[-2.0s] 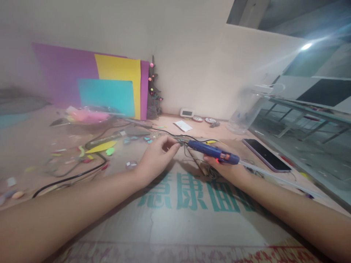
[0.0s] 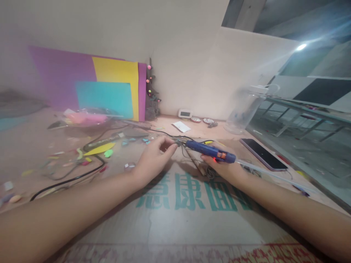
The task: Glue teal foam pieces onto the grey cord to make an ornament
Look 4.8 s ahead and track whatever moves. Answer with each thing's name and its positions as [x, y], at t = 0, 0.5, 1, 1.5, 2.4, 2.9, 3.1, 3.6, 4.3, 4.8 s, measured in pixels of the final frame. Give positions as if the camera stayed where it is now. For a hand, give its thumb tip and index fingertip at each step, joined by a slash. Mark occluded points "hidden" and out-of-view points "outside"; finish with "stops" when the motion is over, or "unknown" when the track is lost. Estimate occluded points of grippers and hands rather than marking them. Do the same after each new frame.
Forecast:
blue hot glue gun: [211, 151] [211, 151] [216, 142] [204, 115] [195, 121] stops
grey cord ornament with teal foam: [179, 143] [179, 143] [176, 142] [178, 144] [179, 145] [180, 146] [181, 147] [183, 149] [185, 151] [186, 152]
left hand: [175, 145]/[174, 148] [176, 146]/[174, 149] [174, 144]/[172, 147] [176, 146]/[173, 149] [177, 147]/[174, 150] [177, 148]/[175, 150] [178, 149]/[176, 151] [179, 149]/[177, 152] [181, 152]/[180, 156] [182, 154]/[181, 158]
right hand: [202, 154]/[207, 156] [202, 153]/[208, 156] [206, 146]/[207, 150] [201, 124]/[203, 123] [212, 122]/[213, 124] [200, 140]/[203, 141] [198, 140]/[201, 145] [183, 160]/[190, 152] [188, 157]/[189, 153] [191, 154]/[191, 157]

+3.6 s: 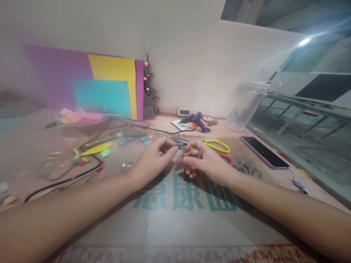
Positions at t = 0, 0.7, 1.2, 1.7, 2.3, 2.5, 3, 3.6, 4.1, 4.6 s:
grey cord ornament with teal foam: [181, 148] [183, 150] [184, 151] [182, 151] [184, 154] [185, 154] [183, 152] stops
left hand: [177, 148]/[175, 151] [179, 151]/[178, 155] [180, 154]/[179, 158] [179, 152]/[178, 155] [180, 157]/[180, 159] [180, 157]/[180, 159] [179, 153]/[179, 157] [180, 153]/[178, 156] [181, 154]/[181, 155] [181, 152]/[182, 154]
right hand: [181, 159]/[188, 151] [187, 156]/[187, 152] [189, 153]/[189, 156] [191, 151]/[186, 153] [190, 154]/[189, 156] [190, 154]/[189, 157] [190, 152]/[186, 148] [191, 151]/[187, 153] [186, 152]/[186, 156] [189, 153]/[187, 151]

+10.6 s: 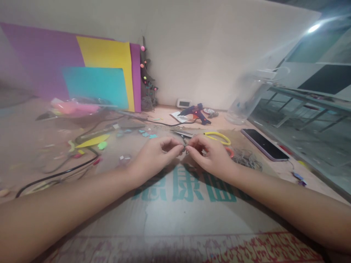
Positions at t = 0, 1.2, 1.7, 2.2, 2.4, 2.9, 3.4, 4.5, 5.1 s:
left hand: [183, 147]/[182, 153] [182, 146]/[181, 152] [181, 143]/[181, 148] [180, 143]/[180, 148] [181, 144]/[181, 148] [183, 146]/[183, 150] [183, 147]/[182, 149] [184, 147]/[184, 149] [178, 138]/[182, 146]
right hand: [188, 149]/[190, 150] [188, 147]/[188, 144] [187, 143]/[184, 141] [185, 144]/[186, 151] [183, 146]/[185, 154] [185, 146]/[186, 146] [184, 146]/[188, 148] [185, 144]/[189, 145] [186, 142]/[187, 145]

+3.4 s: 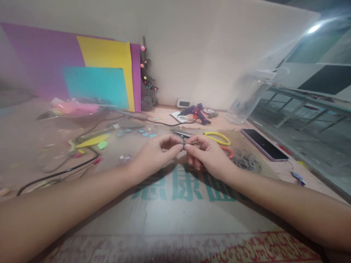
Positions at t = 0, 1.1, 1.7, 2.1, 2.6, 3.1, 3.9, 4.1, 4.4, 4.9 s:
left hand: [183, 146]/[182, 149] [184, 146]/[183, 148] [178, 138]/[181, 146] [180, 141]/[179, 148] [179, 141]/[177, 147] [180, 142]/[178, 149] [181, 143]/[180, 146] [180, 143]/[178, 147] [181, 143]/[179, 147] [178, 144]/[178, 144]
right hand: [183, 146]/[187, 147] [185, 144]/[188, 145] [186, 142]/[187, 145] [186, 142]/[187, 147] [184, 145]/[187, 145] [186, 144]/[185, 145] [185, 147]/[185, 149] [185, 146]/[186, 148] [185, 146]/[184, 145] [213, 119]/[216, 121]

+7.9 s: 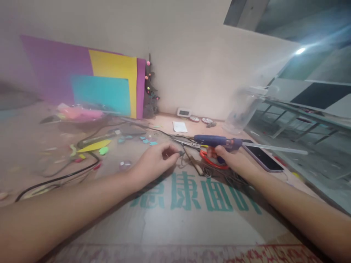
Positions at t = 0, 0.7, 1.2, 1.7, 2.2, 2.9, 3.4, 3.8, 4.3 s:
blue hot glue gun: [218, 142] [212, 151] [212, 151] [212, 151] [212, 151] [216, 147] [198, 127] [190, 118] [190, 120]
right hand: [212, 145]/[211, 154] [209, 157]/[213, 164] [209, 157]/[208, 153] [208, 156]/[209, 154] [209, 156]/[209, 155] [211, 152]/[213, 158] unknown

